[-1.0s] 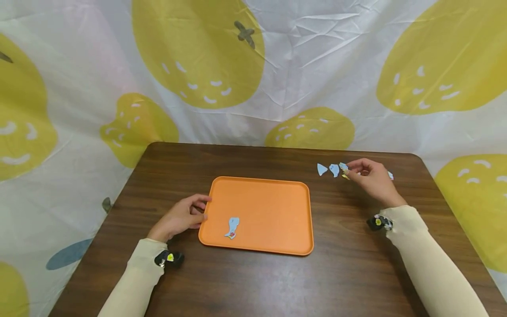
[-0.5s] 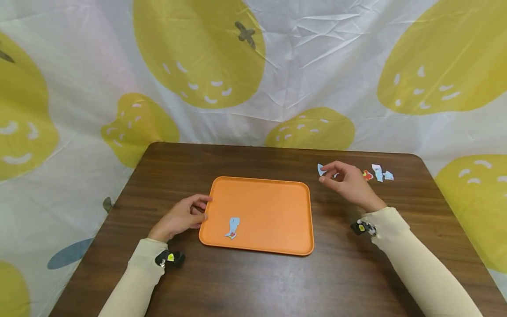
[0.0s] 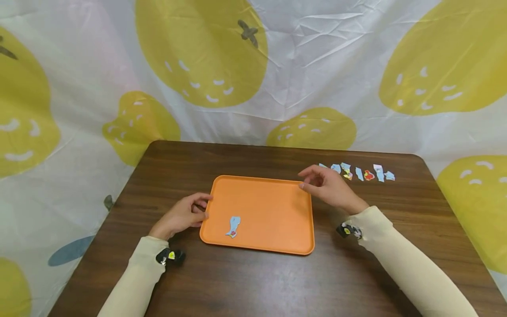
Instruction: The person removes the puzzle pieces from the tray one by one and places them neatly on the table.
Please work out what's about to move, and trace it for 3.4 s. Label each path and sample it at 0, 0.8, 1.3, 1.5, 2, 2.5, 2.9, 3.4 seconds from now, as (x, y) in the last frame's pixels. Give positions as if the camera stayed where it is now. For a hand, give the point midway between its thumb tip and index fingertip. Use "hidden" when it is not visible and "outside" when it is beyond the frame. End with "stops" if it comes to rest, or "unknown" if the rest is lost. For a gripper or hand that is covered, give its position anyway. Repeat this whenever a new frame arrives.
light blue puzzle piece with a pink spot: (234, 227) (234, 227) (234, 227) (234, 227) (233, 227) (237, 228) (238, 228) (244, 218)
right hand: (299, 180) (257, 194) (240, 210) (238, 212) (237, 219) (243, 220) (245, 223) (250, 213)

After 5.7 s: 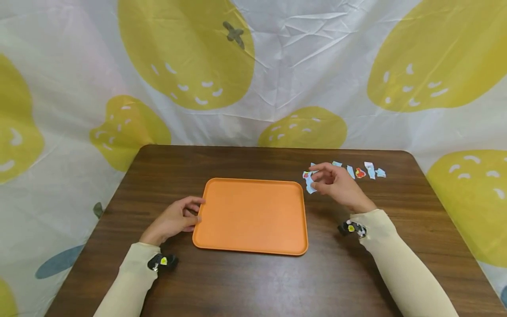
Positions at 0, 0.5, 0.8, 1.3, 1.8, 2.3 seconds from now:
light blue puzzle piece with a pink spot: (310, 182) (330, 176) (343, 172) (365, 166) (386, 166) (393, 171)
right hand: (310, 177) (329, 170) (342, 167) (363, 162) (382, 163) (388, 166)

